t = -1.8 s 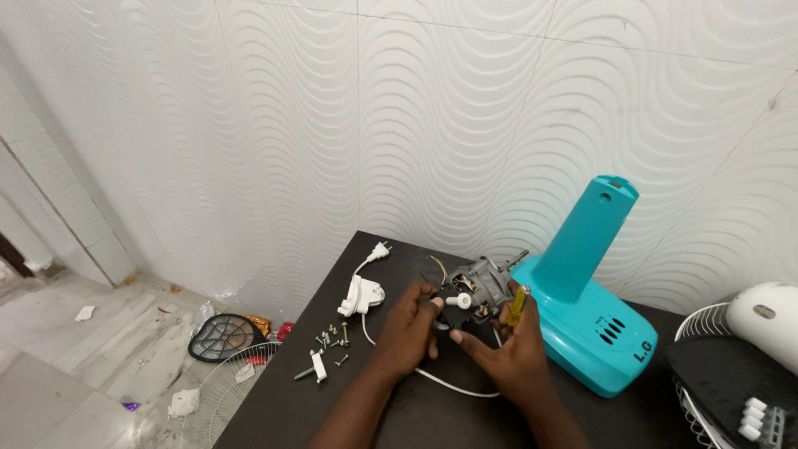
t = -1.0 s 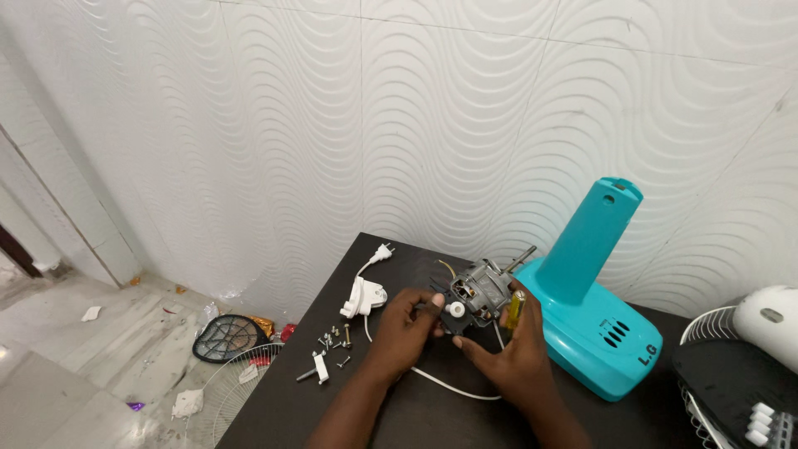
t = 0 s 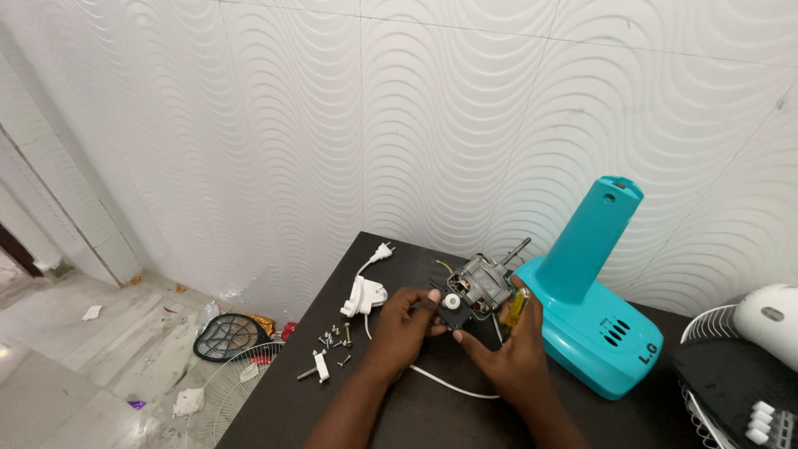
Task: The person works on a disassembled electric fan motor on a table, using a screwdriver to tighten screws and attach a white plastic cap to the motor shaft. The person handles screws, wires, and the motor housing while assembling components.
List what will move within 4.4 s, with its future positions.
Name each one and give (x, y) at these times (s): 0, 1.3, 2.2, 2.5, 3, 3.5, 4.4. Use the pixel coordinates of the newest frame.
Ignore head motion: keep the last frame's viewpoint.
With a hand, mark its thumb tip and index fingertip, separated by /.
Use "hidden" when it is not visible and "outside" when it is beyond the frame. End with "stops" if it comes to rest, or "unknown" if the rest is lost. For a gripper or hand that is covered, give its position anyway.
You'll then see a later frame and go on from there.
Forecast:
left hand: (435, 294)/(439, 300) (444, 305)/(444, 305) (445, 325)/(447, 294) (445, 325)/(449, 296) (453, 331)/(453, 301) (432, 314)/(431, 299) (326, 331)/(327, 321)
right hand: (458, 337)/(515, 280) (465, 337)/(507, 284) (469, 343)/(509, 285) (470, 332)/(502, 298) (471, 328)/(501, 300) stops

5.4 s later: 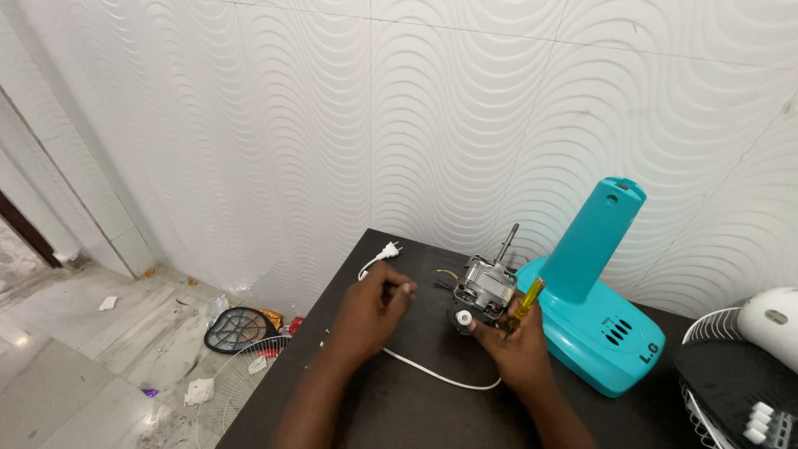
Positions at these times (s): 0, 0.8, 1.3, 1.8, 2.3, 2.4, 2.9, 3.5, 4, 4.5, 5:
small metal screw: (413, 293) (450, 306) (450, 306) (452, 302) (456, 304) (455, 304) hidden hidden hidden hidden hidden
left hand: (409, 287)/(404, 284) (445, 307)/(447, 297) (446, 308)/(449, 300) (450, 305)/(450, 293) (455, 305)/(453, 294) (454, 305)/(452, 297) (455, 305)/(452, 302) (448, 289)/(453, 306) (462, 314)/(458, 301) (456, 312)/(453, 298) (456, 307)/(454, 296)
right hand: (472, 321)/(504, 303) (472, 322)/(504, 301) (472, 322)/(502, 285) (473, 320)/(496, 284) (475, 323)/(500, 292) (476, 322)/(500, 290) (473, 322)/(500, 289) (474, 319)/(502, 282) (484, 321)/(512, 288) (483, 321)/(504, 290) (502, 304)/(504, 292)

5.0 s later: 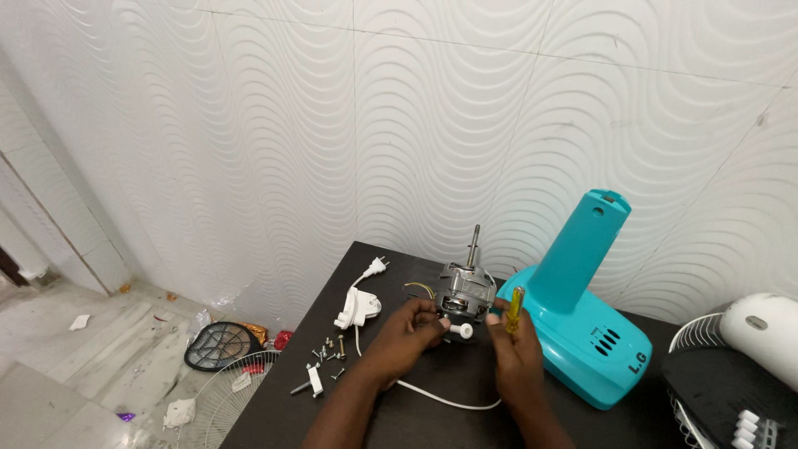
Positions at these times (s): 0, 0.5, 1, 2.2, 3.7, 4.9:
yellow-handled screwdriver: (514, 313) (501, 317) (492, 322) (482, 315) stops
right hand: (493, 318)/(494, 305) (484, 320)/(502, 303) (482, 325)/(499, 307) (487, 320)/(499, 287) stops

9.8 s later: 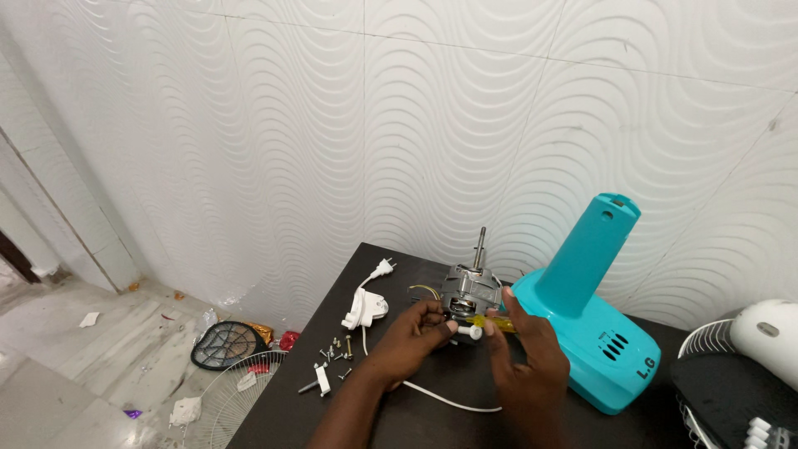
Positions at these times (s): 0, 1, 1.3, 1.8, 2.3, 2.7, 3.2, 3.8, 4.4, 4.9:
yellow-handled screwdriver: (489, 322) (517, 330) (543, 330) (501, 343) (498, 340) stops
small metal screw: hidden hidden hidden hidden hidden hidden hidden (335, 346) (373, 339) (458, 315)
left hand: (453, 326)/(454, 313) (456, 328)/(454, 315) (452, 329)/(451, 317) (445, 325)/(453, 314) (441, 322)/(438, 307) (374, 306)/(375, 296) (332, 355)/(330, 351) (335, 350)/(330, 349) (367, 334)/(368, 332) (454, 311)/(456, 313)
right hand: (490, 327)/(508, 291) (536, 312)/(540, 317) (526, 313)/(526, 322) (472, 333)/(481, 322) (470, 327)/(479, 323) stops

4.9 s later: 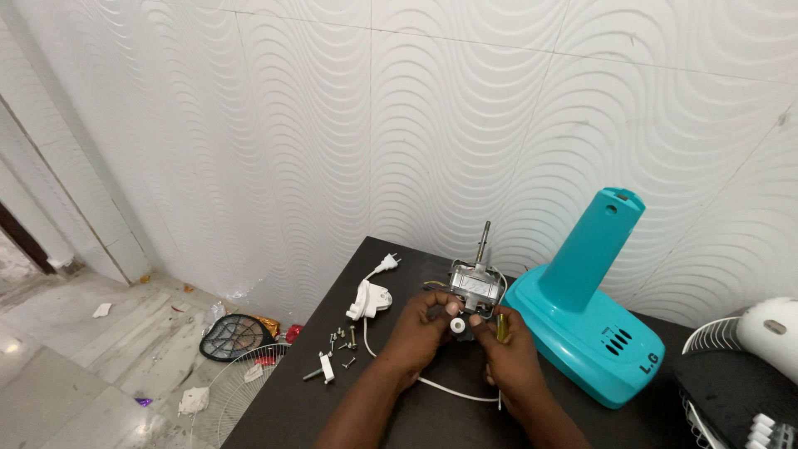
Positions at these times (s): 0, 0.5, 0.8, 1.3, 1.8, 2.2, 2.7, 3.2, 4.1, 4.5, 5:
yellow-handled screwdriver: (501, 332) (502, 333) (496, 333) (487, 339) (501, 338) (511, 337) (504, 343) (510, 343) (512, 351) (504, 332) (496, 320)
small metal screw: (461, 309) (454, 314) (457, 314) (459, 317) (461, 319) (485, 334) (475, 340) (478, 338) (471, 334) stops
right hand: (473, 319)/(484, 314) (470, 324)/(492, 300) (469, 334)/(498, 315) (463, 330)/(469, 318) (468, 329)/(472, 320) (492, 336)/(492, 340) (479, 341)/(482, 343) (485, 339)/(494, 340) (516, 321)/(501, 323) (505, 310)/(513, 293) (486, 334)/(501, 286)

